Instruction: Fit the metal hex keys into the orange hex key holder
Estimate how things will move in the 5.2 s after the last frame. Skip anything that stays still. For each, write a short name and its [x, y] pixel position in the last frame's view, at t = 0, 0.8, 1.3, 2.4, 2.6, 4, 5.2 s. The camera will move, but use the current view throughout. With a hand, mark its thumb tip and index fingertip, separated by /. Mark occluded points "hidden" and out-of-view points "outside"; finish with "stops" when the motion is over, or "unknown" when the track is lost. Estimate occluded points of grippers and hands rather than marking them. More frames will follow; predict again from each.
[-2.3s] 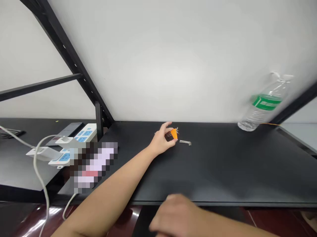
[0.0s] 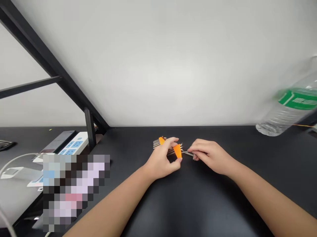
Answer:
orange hex key holder: [177, 151] [177, 151] [176, 150] [179, 155] [179, 154] [184, 159] [181, 154]
left hand: [180, 160]/[180, 141] [179, 160]/[178, 141] [178, 159]/[177, 139] [182, 162]/[185, 146] [181, 163]/[183, 146] [186, 170]/[187, 147] [184, 162]/[184, 146]
right hand: [195, 152]/[188, 156] [193, 148]/[188, 152] [194, 148]/[188, 151] [200, 155]/[199, 157] [204, 159]/[204, 160] [195, 162]/[191, 167] [199, 161]/[198, 163]

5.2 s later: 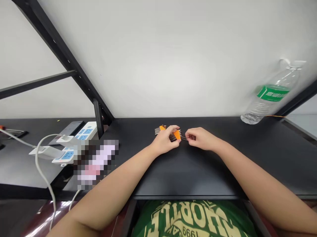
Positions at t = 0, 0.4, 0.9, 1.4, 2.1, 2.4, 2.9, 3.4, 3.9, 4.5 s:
right hand: [191, 140]/[190, 141] [189, 137]/[188, 141] [191, 134]/[188, 138] [192, 134]/[189, 138] [187, 137]/[189, 137] [183, 136]/[186, 135] [184, 142]/[178, 138] [191, 144]/[191, 145] [187, 142]/[187, 144] [188, 140]/[187, 143]

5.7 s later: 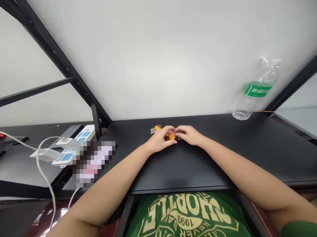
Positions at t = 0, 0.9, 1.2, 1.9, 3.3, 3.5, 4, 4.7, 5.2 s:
right hand: [176, 134]/[174, 134] [184, 131]/[180, 130] [184, 131]/[181, 131] [183, 135]/[181, 134] [181, 137]/[178, 136] [186, 133]/[184, 134] [184, 133]/[180, 132] [175, 141]/[174, 139] [185, 135]/[182, 134]

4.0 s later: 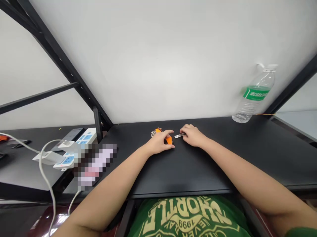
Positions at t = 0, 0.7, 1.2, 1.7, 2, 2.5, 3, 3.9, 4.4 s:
right hand: [185, 136]/[181, 135] [176, 144]/[175, 142] [186, 138]/[183, 138] [186, 135]/[183, 136] [183, 136]/[182, 136] [184, 136]/[182, 136] [180, 142]/[178, 142] [182, 137]/[179, 137] [179, 143]/[177, 142]

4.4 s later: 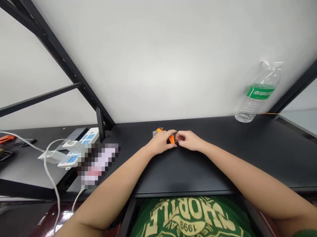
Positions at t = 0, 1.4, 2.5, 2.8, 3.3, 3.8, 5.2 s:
right hand: [181, 142]/[179, 142] [180, 141]/[177, 142] [184, 137]/[179, 134] [187, 135]/[184, 135] [185, 137]/[182, 136] [189, 132]/[187, 134] [186, 130]/[181, 132]

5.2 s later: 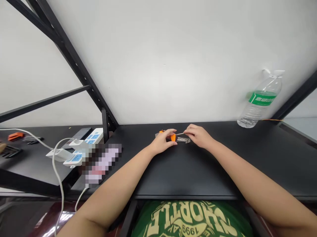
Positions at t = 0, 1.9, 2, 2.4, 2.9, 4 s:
large silver hex key: [180, 134] [134, 138] [145, 137] [180, 134] [180, 137] [183, 135]
right hand: [188, 133]/[183, 134] [141, 142]/[137, 141] [163, 137]/[161, 138] [184, 135]/[182, 138] [182, 140]/[179, 137] [190, 137]/[187, 137]

